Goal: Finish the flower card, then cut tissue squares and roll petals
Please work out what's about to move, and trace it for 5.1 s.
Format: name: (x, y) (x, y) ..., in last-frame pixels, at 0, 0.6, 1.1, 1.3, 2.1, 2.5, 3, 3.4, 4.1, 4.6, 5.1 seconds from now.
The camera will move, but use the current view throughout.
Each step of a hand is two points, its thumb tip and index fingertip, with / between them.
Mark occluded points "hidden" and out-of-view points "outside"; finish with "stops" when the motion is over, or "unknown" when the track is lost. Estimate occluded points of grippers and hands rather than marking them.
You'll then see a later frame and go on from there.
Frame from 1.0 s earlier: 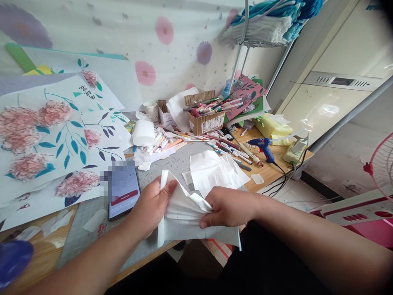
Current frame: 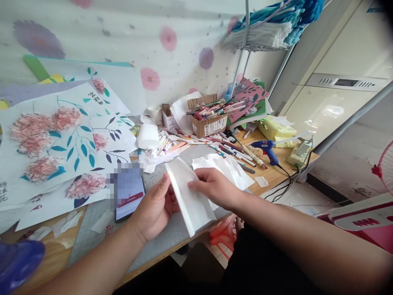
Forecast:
white tissue roll: (184, 197) (178, 206) (184, 204) (179, 207) (167, 204) (165, 203) (165, 195) (178, 195) (172, 200) (174, 195) (166, 197)
white tissue sheet: hidden (206, 186) (215, 193) (211, 197) (201, 203) (196, 204) (213, 175) stops
white tissue sheet: hidden hidden hidden hidden hidden hidden hidden hidden (197, 184) (208, 179) (207, 192)
left hand: (172, 171)/(183, 177) (185, 185)/(186, 172) (184, 186)/(185, 177) (180, 182)/(184, 176) (173, 173)/(173, 172) (168, 171)/(168, 171) (168, 172)/(169, 165) (178, 176)/(180, 167) (183, 186)/(182, 170) (181, 184)/(180, 171) (170, 172)/(178, 169)
right hand: (187, 186)/(191, 191) (218, 161)/(220, 168) (235, 157)/(227, 172) (229, 162)/(235, 181) (218, 170)/(232, 183) (217, 172)/(230, 184) (221, 156)/(223, 153) (182, 200)/(196, 204) (206, 168)/(212, 175) (237, 163)/(235, 157) (238, 166)/(240, 171)

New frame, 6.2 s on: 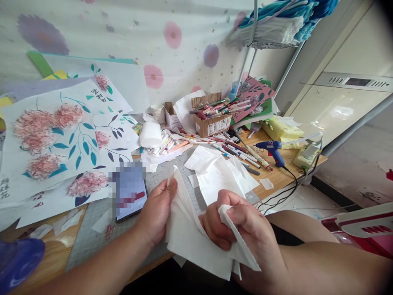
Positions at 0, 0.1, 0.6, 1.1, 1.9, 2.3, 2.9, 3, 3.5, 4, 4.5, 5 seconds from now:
white tissue roll: (175, 205) (175, 206) (173, 205) (173, 212) (175, 199) (181, 200) (189, 200) (190, 202) (203, 210) (192, 200) stops
white tissue sheet: (209, 242) (209, 243) (209, 236) (212, 221) (231, 177) (223, 161) (223, 161) (223, 161) (223, 161) hidden hidden hidden
left hand: (179, 178)/(181, 176) (178, 178)/(181, 177) (183, 179)/(186, 177) (190, 192)/(191, 190) (176, 174)/(178, 179) (183, 183)/(183, 171) (187, 190)/(187, 173) (184, 190)/(185, 174) (194, 193)/(192, 183) (192, 195)/(191, 176) (181, 198)/(188, 174) (189, 186)/(190, 176)
right hand: (227, 210)/(236, 226) (228, 212)/(237, 229) (231, 205)/(241, 222) (230, 183)/(242, 198) (246, 149)/(242, 157) (228, 153)/(230, 145) (206, 182)/(216, 189) (209, 180)/(218, 187) (201, 192)/(204, 198) (227, 173)/(234, 179) (233, 172)/(240, 177) (239, 168)/(246, 174)

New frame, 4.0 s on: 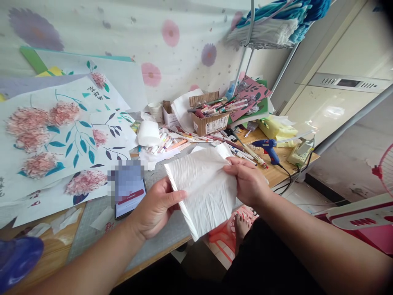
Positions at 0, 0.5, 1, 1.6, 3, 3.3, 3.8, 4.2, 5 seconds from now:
white tissue roll: (190, 197) (189, 195) (192, 196) (174, 197) (183, 201) (193, 193) (191, 203) (200, 186) (200, 182)
white tissue sheet: (210, 187) (213, 187) (214, 188) (204, 200) (215, 163) stops
left hand: (191, 191)/(190, 174) (180, 194)/(187, 172) (187, 183)/(189, 174) (173, 172)/(177, 176) (186, 181)/(184, 177) (188, 187)/(187, 175) (189, 189)/(190, 170) (188, 184)/(184, 175) (176, 174)/(178, 176)
right hand: (224, 170)/(231, 175) (230, 169)/(237, 173) (235, 164)/(242, 171) (214, 163)/(225, 185) (176, 196)/(187, 201) (197, 179)/(206, 186) (196, 179)/(204, 189) (215, 168)/(220, 178) (221, 171)/(226, 181)

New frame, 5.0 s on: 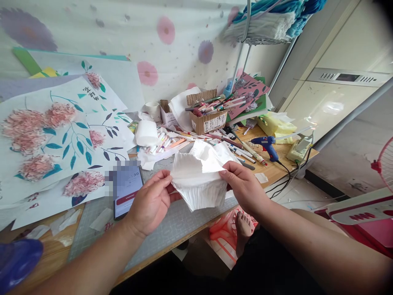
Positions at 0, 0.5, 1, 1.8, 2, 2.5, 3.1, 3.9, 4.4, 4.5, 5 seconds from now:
white tissue roll: (198, 180) (188, 210) (200, 196) (203, 180) (194, 174) (201, 171) (200, 173) (192, 203) (177, 188) (175, 185) (173, 183)
white tissue sheet: (214, 152) (214, 152) (214, 152) (214, 152) (214, 152) (214, 152) (214, 152) (214, 152) (214, 152) (214, 152) (274, 149)
left hand: (174, 174)/(175, 175) (187, 182)/(182, 189) (162, 167)/(163, 179) (199, 203)/(198, 196) (194, 189)/(192, 184) (190, 187)/(185, 191) (196, 192)/(195, 186) (173, 169)/(172, 164) (165, 171)/(167, 163) (163, 170)/(165, 163) (162, 167)/(165, 163)
right hand: (218, 169)/(224, 179) (195, 193)/(196, 184) (216, 161)/(218, 175) (224, 150)/(224, 161) (212, 168)/(209, 176) (221, 161)/(224, 172) (216, 164)/(217, 173) (204, 182)/(211, 194) (224, 165)/(212, 157) (225, 174)/(206, 163) (267, 138)/(251, 144)

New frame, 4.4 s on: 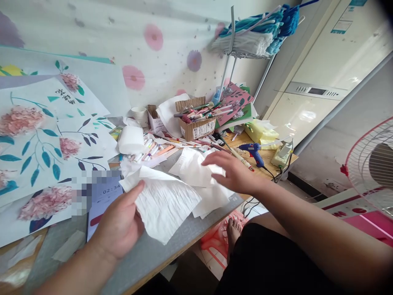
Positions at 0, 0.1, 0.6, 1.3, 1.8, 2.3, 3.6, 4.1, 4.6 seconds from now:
white tissue roll: (163, 202) (161, 198) (159, 197) (172, 251) (181, 254) (176, 238) (170, 231) (181, 220) (178, 211)
white tissue sheet: (200, 174) (200, 174) (245, 160) (173, 249) (180, 254) (175, 238) (171, 231) (185, 218) (184, 210)
left hand: (150, 184)/(152, 175) (148, 183)/(150, 175) (146, 179)/(150, 175) (182, 219)/(185, 212) (169, 199)/(159, 222) (166, 196)/(161, 217) (164, 195)/(151, 210) (162, 195)/(146, 207) (158, 190)/(154, 194)
right hand: (212, 175)/(201, 167) (214, 184)/(194, 173) (251, 153)/(237, 157) (172, 212)/(176, 212) (177, 210)/(189, 210) (181, 221)/(187, 218) (188, 215)/(205, 213) (199, 190)/(210, 189) (202, 172)/(203, 172)

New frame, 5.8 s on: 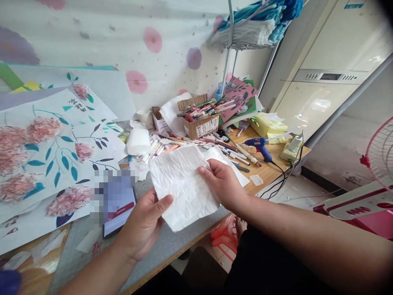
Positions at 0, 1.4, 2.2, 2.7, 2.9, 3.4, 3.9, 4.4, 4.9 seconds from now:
white tissue roll: (184, 185) (150, 181) (178, 234) (184, 235) (187, 235) (183, 235) (179, 223) (181, 214) (182, 219)
white tissue sheet: (207, 164) (207, 164) (191, 222) (190, 230) (190, 232) (186, 233) (181, 222) (183, 213) (184, 218)
white tissue sheet: (184, 185) (150, 181) (178, 234) (184, 235) (187, 235) (183, 235) (179, 223) (181, 214) (182, 219)
left hand: (175, 191)/(175, 177) (145, 166)/(145, 162) (175, 196)/(176, 197) (188, 226)/(189, 219) (189, 225)/(190, 221) (182, 203)/(176, 227) (174, 199)/(177, 200) (182, 208)/(187, 205) (179, 204)/(171, 222)
right hand: (199, 169)/(206, 177) (207, 188)/(207, 170) (181, 206)/(196, 202) (184, 208)/(193, 199) (182, 204)/(197, 201) (180, 202)/(183, 186) (186, 190)/(192, 193) (190, 182)/(197, 188) (178, 187)/(189, 189)

